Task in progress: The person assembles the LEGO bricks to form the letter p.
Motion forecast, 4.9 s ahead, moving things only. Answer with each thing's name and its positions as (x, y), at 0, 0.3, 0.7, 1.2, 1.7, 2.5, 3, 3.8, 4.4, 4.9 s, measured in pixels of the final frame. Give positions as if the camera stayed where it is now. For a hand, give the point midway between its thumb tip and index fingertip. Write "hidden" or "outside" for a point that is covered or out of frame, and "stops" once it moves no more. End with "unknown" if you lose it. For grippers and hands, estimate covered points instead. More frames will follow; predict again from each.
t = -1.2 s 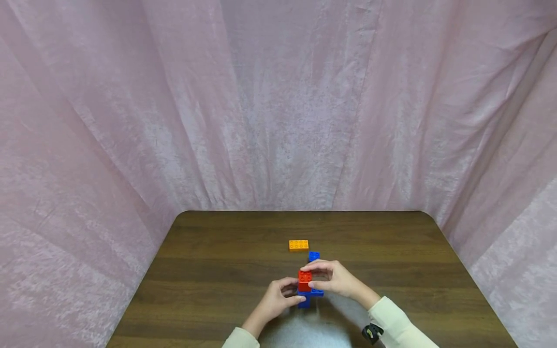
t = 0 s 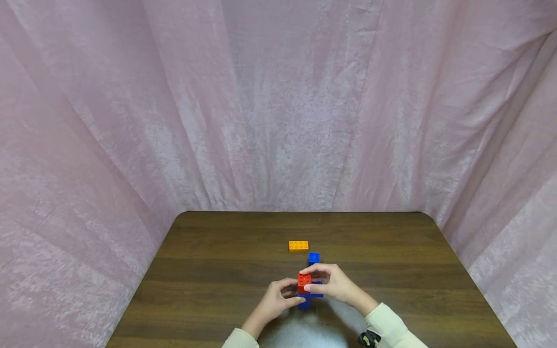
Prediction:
blue square brick: (313, 258) (313, 258) (313, 258) (313, 258) (313, 258) (313, 258) (314, 259) (318, 257) (320, 262) (321, 270)
right hand: (301, 279) (300, 279) (301, 280) (301, 280) (308, 266) (314, 250) (311, 256) (316, 254) (318, 258) (320, 266)

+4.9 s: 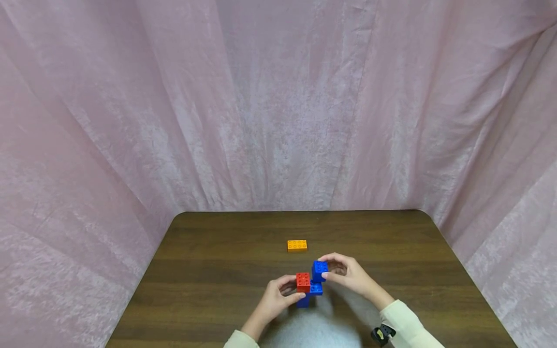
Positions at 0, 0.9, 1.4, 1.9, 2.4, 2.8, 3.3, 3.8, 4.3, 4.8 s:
right hand: (318, 266) (320, 278) (319, 278) (320, 278) (320, 274) (319, 260) (310, 238) (304, 231) (306, 238) (302, 241)

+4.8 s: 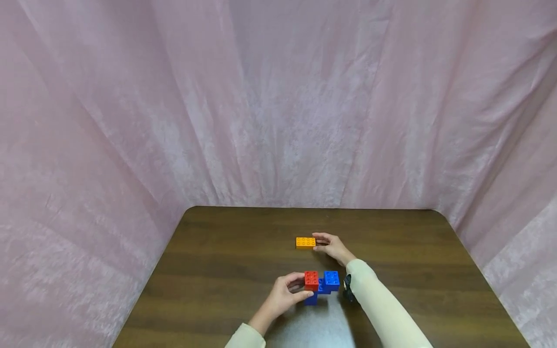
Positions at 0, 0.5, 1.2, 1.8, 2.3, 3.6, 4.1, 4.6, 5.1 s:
yellow rectangular brick: (305, 243) (305, 242) (313, 240) (315, 243) (316, 243) (319, 273) stops
right hand: (310, 239) (309, 242) (317, 239) (320, 240) (322, 242) (326, 271) (324, 274) (315, 272) (314, 274)

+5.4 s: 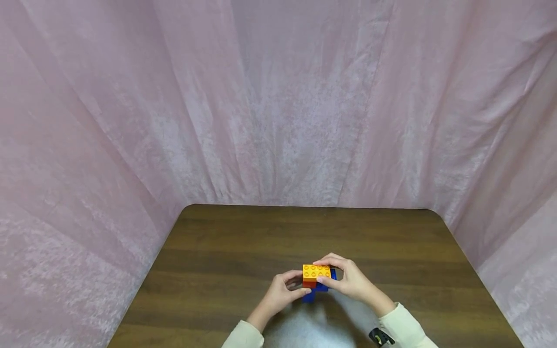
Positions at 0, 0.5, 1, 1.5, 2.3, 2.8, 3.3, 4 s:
red square brick: (309, 284) (309, 284) (309, 284) (310, 283) (305, 260) (305, 248) stops
blue square brick: (333, 275) (333, 275) (333, 275) (334, 278) (325, 258) (324, 247) (319, 247) (319, 247)
yellow rectangular brick: (317, 272) (317, 272) (317, 272) (317, 271) (312, 245) (311, 235) (307, 234) (307, 237)
blue L-shaped brick stack: (312, 293) (312, 292) (312, 292) (312, 292) (307, 276) (307, 267) stops
left hand: (306, 280) (306, 282) (302, 285) (301, 285) (298, 269) (297, 261) stops
right hand: (312, 270) (318, 269) (331, 273) (333, 275) (327, 252) (326, 241) (321, 243) (319, 246)

